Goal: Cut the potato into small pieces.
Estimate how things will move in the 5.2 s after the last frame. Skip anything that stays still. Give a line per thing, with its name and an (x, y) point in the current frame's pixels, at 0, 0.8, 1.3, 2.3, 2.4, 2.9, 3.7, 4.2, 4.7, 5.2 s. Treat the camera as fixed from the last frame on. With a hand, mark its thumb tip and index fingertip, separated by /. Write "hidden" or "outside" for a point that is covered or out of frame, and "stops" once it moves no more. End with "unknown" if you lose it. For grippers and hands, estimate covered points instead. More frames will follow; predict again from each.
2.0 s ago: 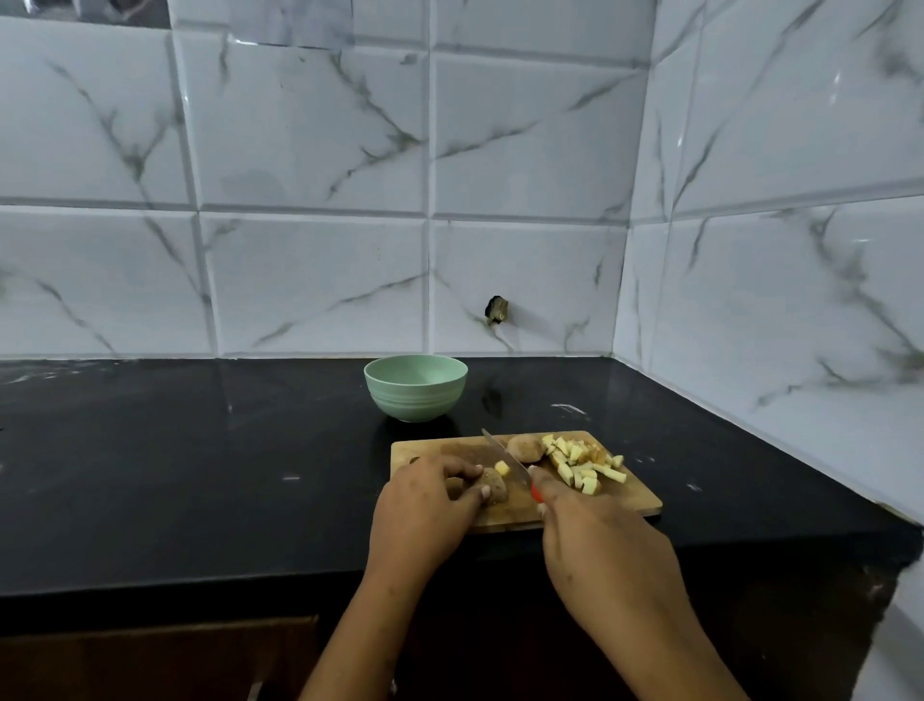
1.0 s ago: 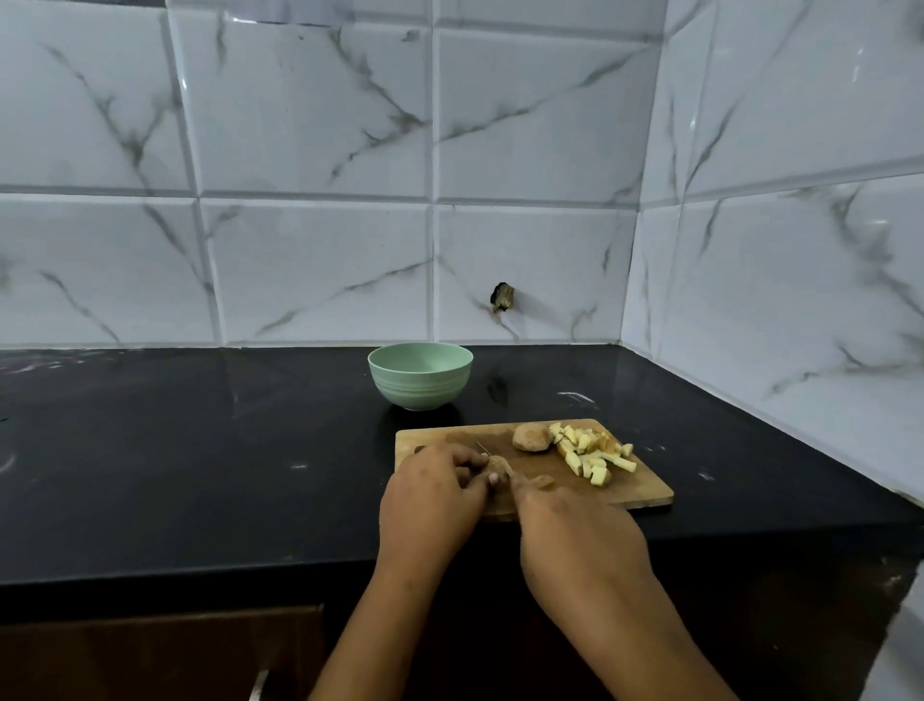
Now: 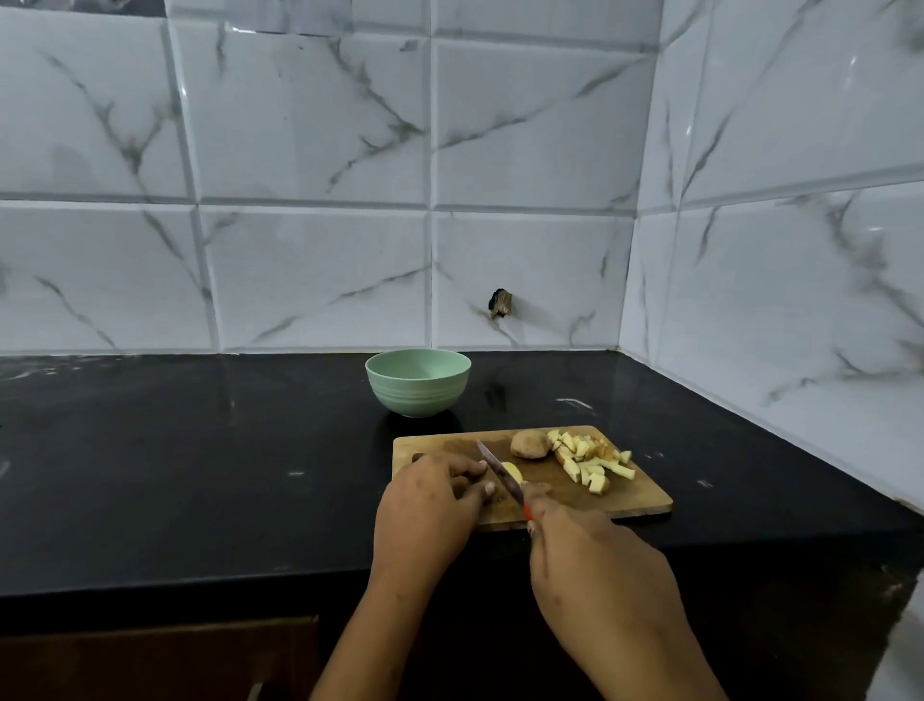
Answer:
red-handled knife: (513, 487) (511, 496) (505, 487) (530, 490) (523, 494) (560, 514) (493, 482) (474, 471) (521, 503) (552, 504)
potato half, sliced into pieces: (489, 483) (494, 482) (487, 480) (483, 478) (483, 479) (484, 481) (479, 485) (466, 478) (476, 483) (480, 479)
left hand: (492, 475)/(490, 454) (490, 478)/(487, 463) (482, 477)/(483, 461) (484, 475)/(478, 459) (484, 475)/(480, 460) (486, 474)/(480, 459) (475, 471)/(483, 462) (462, 474)/(482, 467) (473, 470)/(475, 454) (486, 470)/(485, 454)
right hand: (534, 509)/(518, 441) (530, 505)/(509, 454) (526, 503)/(506, 437) (550, 497)/(527, 475) (545, 498)/(523, 472) (585, 499)/(558, 500) (507, 486)/(492, 439) (500, 500)/(483, 484) (534, 500)/(514, 483) (577, 503)/(541, 487)

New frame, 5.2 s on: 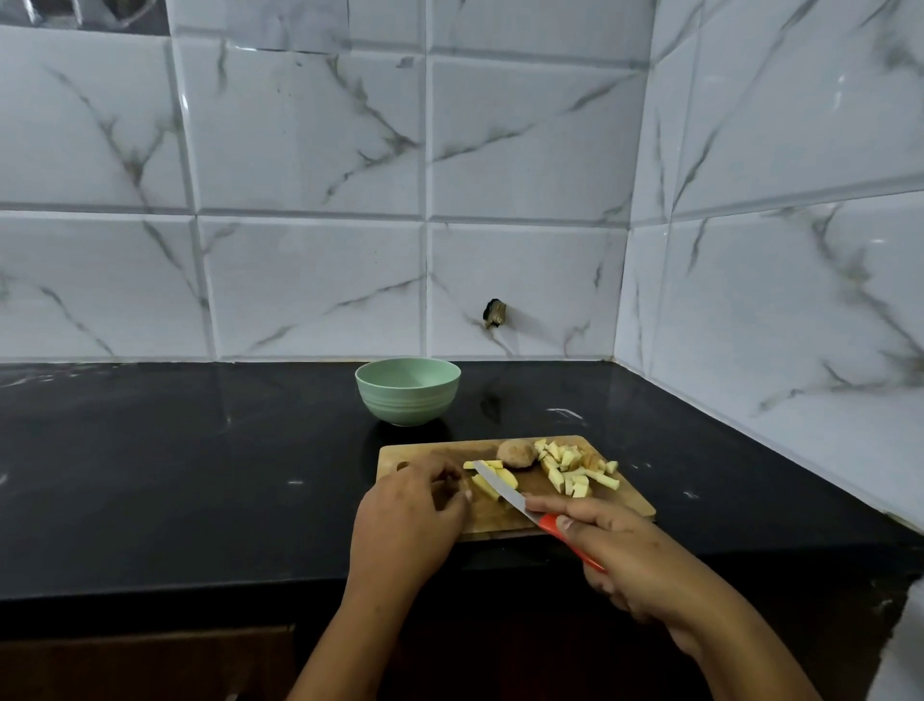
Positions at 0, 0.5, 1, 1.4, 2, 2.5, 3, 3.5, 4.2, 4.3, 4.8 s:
red-handled knife: (531, 513) (516, 504) (480, 495) (471, 495) (460, 493) (528, 503) (525, 448) (483, 446) (546, 462) (564, 481) (563, 524)
potato half, sliced into pieces: (462, 489) (460, 490) (455, 490) (454, 493) (454, 489) (465, 481) (483, 476) (472, 462) (468, 456) stops
left hand: (468, 479)/(468, 463) (469, 478)/(454, 442) (453, 480)/(452, 457) (455, 477)/(455, 459) (444, 469)/(450, 461) (446, 470)/(443, 455) (475, 471)/(461, 445) (471, 478)/(476, 432) (508, 482)/(517, 471) (515, 481)/(519, 472) (528, 485)/(527, 477)
right hand: (556, 512)/(520, 496) (529, 502)/(513, 475) (493, 497)/(493, 500) (483, 522)/(482, 498) (479, 528)/(475, 514) (545, 511)/(545, 552) (500, 489)/(531, 469) (477, 478)/(488, 457) (547, 471)/(548, 482) (567, 493)/(561, 499) (581, 552)/(575, 503)

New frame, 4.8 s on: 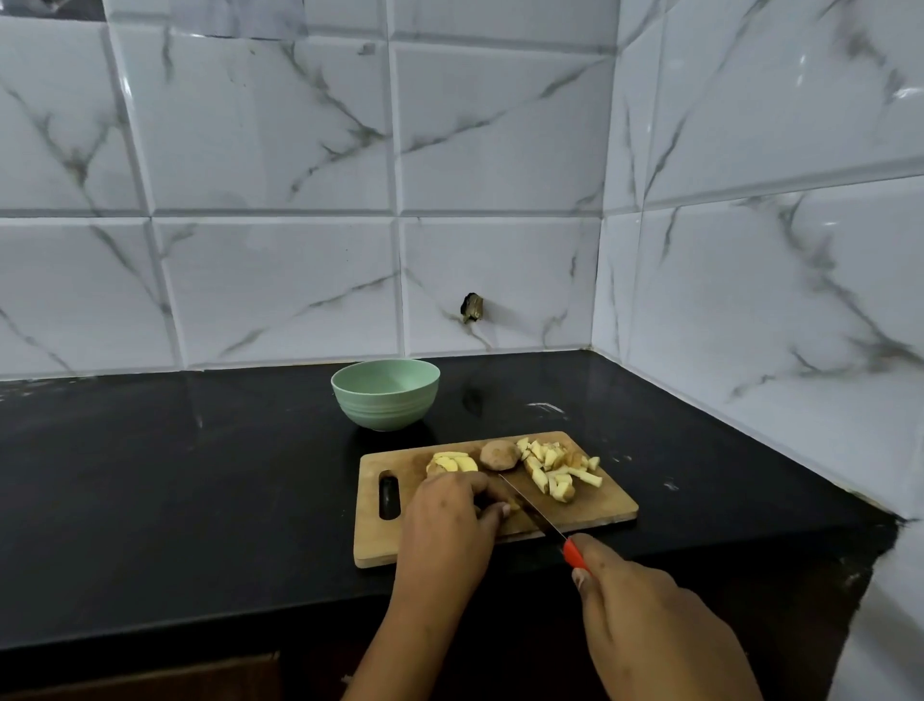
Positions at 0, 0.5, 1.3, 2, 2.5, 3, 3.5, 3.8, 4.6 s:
red-handled knife: (549, 529) (531, 526) (526, 527) (521, 529) (573, 517) (600, 499) (585, 506) (587, 507) (570, 526)
left hand: (512, 490)/(511, 481) (505, 491)/(508, 480) (492, 485)/(494, 476) (488, 480)/(488, 478) (493, 486)/(487, 480) (530, 480)/(525, 460) (522, 468)/(527, 454) (517, 465)/(529, 457) (487, 458)/(498, 443)
right hand: (567, 557)/(559, 506) (561, 589)/(543, 515) (551, 571)/(533, 499) (551, 589)/(530, 514) (595, 528)/(574, 508) (627, 503)/(608, 471) (613, 515)/(598, 475) (615, 519)/(597, 480) (594, 529)/(573, 493)

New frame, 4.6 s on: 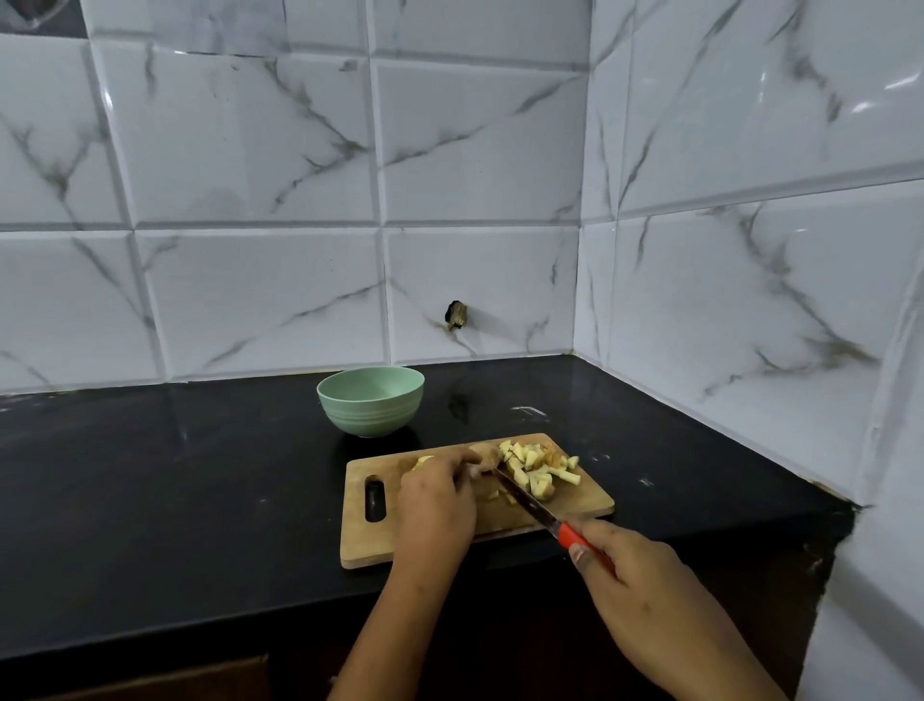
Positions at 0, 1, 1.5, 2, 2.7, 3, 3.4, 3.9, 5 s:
red-handled knife: (547, 520) (525, 518) (524, 517) (511, 513) (509, 513) (505, 512) (510, 529) (538, 507) (558, 506)
potato half, sliced into pieces: (424, 461) (437, 471) (465, 491) (464, 492) (463, 490) (461, 489) (463, 486) (466, 483) (439, 485)
left hand: (469, 459)/(479, 444) (427, 469)/(427, 465) (482, 485)/(488, 474) (484, 489)/(488, 480) (478, 484)/(479, 482) (476, 485)/(479, 482) (473, 482)/(473, 479) (464, 491)/(479, 471) (457, 492)/(452, 468)
right hand: (568, 522)/(550, 489) (545, 519)/(526, 483) (544, 521)/(530, 480) (528, 515)/(507, 485) (533, 519)/(509, 478) (525, 514)/(503, 477) (528, 530)/(504, 508) (553, 517)/(532, 494) (583, 500)/(559, 500)

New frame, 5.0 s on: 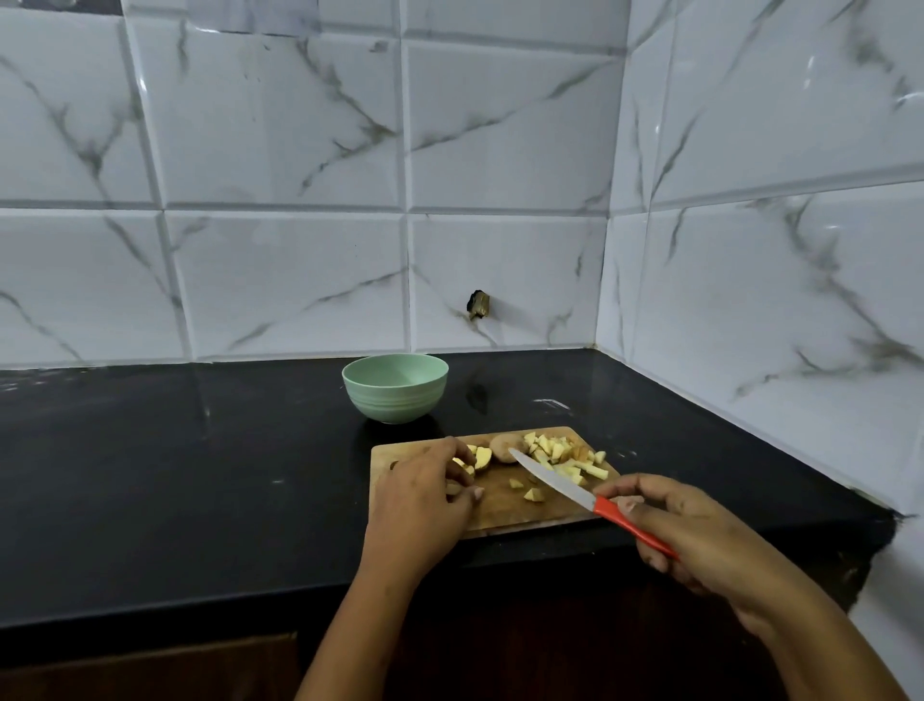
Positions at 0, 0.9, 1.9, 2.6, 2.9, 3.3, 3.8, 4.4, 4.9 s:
red-handled knife: (589, 500) (534, 517) (523, 523) (531, 530) (571, 496) (572, 497) (578, 514) (578, 512) (601, 530)
potato half, sliced into pieces: (469, 474) (477, 477) (473, 479) (466, 469) (471, 466) (475, 461) (479, 455) (464, 460) (482, 468)
left hand: (484, 482)/(480, 458) (494, 494)/(486, 472) (485, 490)/(471, 473) (476, 484)/(463, 470) (477, 485)/(473, 467) (505, 470)/(508, 450) (478, 442)/(479, 419) (454, 460)/(462, 444) (502, 479)/(487, 462)
right hand: (615, 496)/(591, 495) (549, 518)/(531, 466) (542, 520)/(522, 468) (551, 525)/(527, 481) (587, 498)/(566, 468) (591, 498)/(569, 471) (602, 511)/(571, 492) (602, 513)/(571, 494) (632, 520)/(596, 515)

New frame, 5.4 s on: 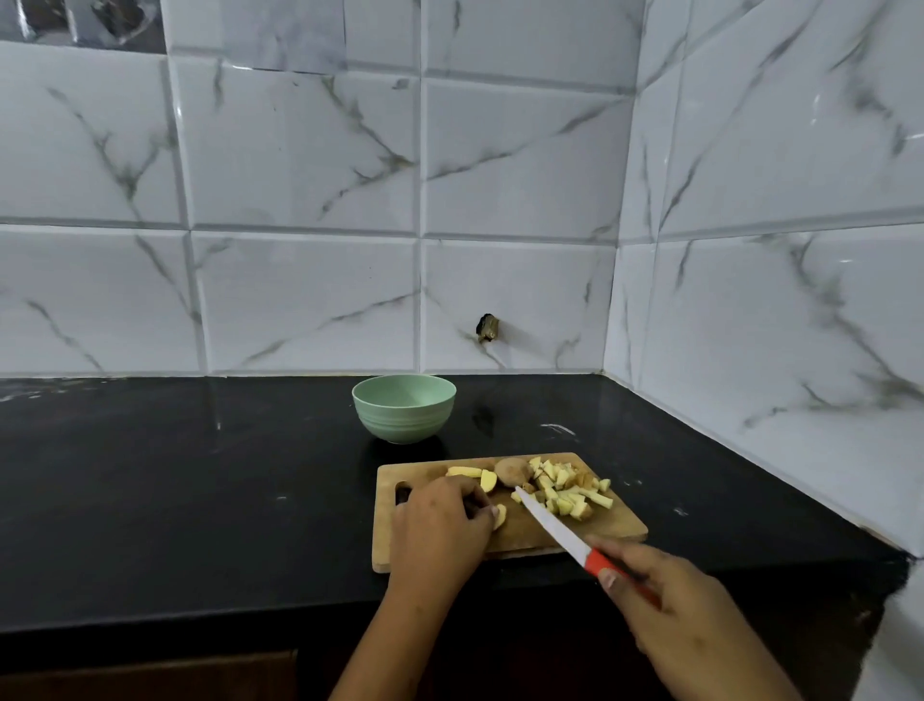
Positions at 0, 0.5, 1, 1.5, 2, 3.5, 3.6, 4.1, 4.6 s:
red-handled knife: (582, 552) (539, 538) (528, 534) (527, 540) (535, 536) (517, 464) (516, 466) (530, 458) (526, 460)
potato half, sliced into pieces: (491, 506) (504, 514) (504, 520) (505, 510) (499, 505) (504, 509) (506, 510) (497, 506) (492, 510)
left hand: (500, 494)/(497, 498) (514, 509)/(507, 485) (510, 509)/(507, 494) (510, 503)/(503, 485) (507, 506)/(500, 496) (496, 505)/(502, 489) (505, 507)/(505, 489) (495, 501)/(491, 496) (474, 498)/(483, 499)
right hand: (590, 556)/(566, 510) (554, 567)/(548, 499) (540, 589)/(534, 510) (563, 624)/(531, 521) (551, 544)/(530, 528) (493, 514)/(493, 489) (494, 517)/(491, 492) (528, 498)/(510, 492) (524, 505)/(503, 499)

